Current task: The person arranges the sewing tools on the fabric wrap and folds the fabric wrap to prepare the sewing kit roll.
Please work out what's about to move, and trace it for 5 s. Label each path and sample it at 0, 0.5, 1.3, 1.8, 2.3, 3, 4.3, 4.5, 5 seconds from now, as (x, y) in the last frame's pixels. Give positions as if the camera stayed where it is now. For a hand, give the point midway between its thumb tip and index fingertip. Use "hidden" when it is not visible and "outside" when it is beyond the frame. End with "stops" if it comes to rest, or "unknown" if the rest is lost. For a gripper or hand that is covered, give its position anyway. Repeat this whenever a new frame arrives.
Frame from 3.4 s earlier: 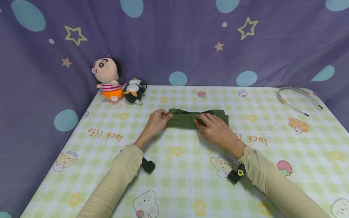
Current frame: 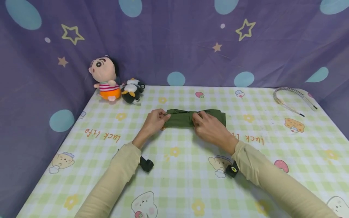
right hand: (193, 122) (190, 123) (190, 118) (190, 118) (192, 119) (190, 124) (218, 118) stops

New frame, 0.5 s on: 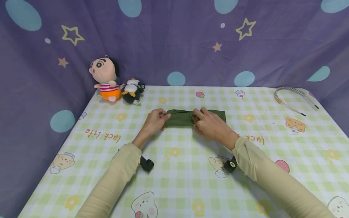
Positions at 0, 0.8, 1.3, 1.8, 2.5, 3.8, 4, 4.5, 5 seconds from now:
right hand: (190, 123) (191, 118) (191, 118) (192, 119) (190, 124) (218, 118) stops

